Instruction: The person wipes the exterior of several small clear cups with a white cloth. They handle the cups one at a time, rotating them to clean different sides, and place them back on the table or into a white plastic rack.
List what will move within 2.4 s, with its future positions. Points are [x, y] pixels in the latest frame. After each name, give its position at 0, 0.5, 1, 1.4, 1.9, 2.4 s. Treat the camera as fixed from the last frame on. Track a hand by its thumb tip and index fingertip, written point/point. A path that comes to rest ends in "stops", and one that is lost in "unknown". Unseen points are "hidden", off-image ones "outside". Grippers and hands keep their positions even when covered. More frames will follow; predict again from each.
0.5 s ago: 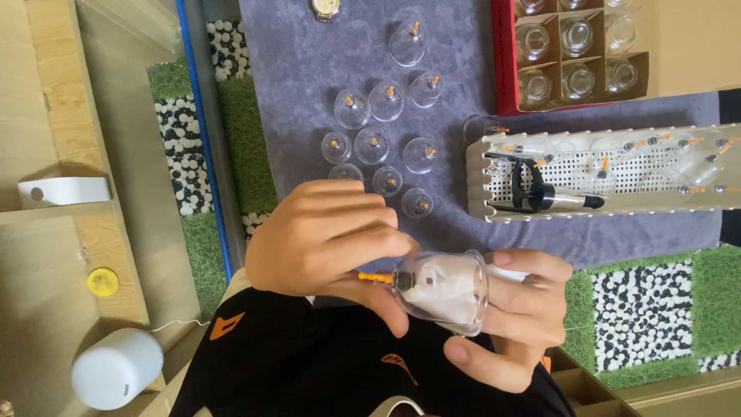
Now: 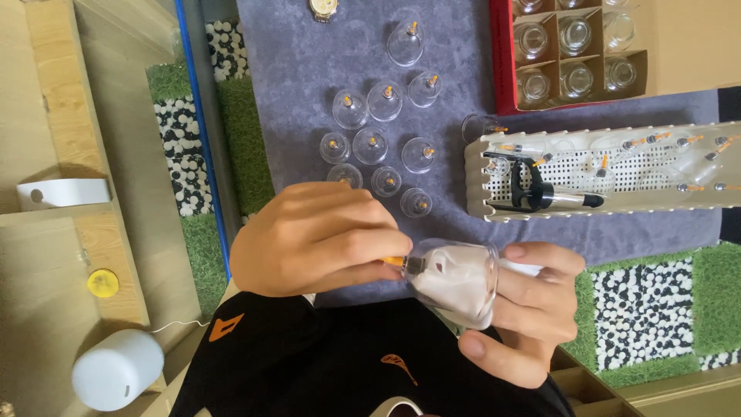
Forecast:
clear cupping cup with orange valve: [453, 280] [450, 285] [445, 283] [440, 265] [422, 315] [363, 286]
white cloth: [461, 284] [457, 288] [454, 287] [447, 266] [438, 310] [389, 277]
left hand: [403, 272]/[404, 248] [400, 278]/[395, 255] [397, 294]/[385, 260] [390, 278]/[379, 249] [384, 332]/[363, 313] [347, 288]/[329, 291]
right hand: [480, 330]/[477, 346] [480, 335]/[473, 348] [471, 327]/[471, 341] [427, 300]/[472, 308] [412, 319]/[461, 323] [400, 284]/[399, 265]

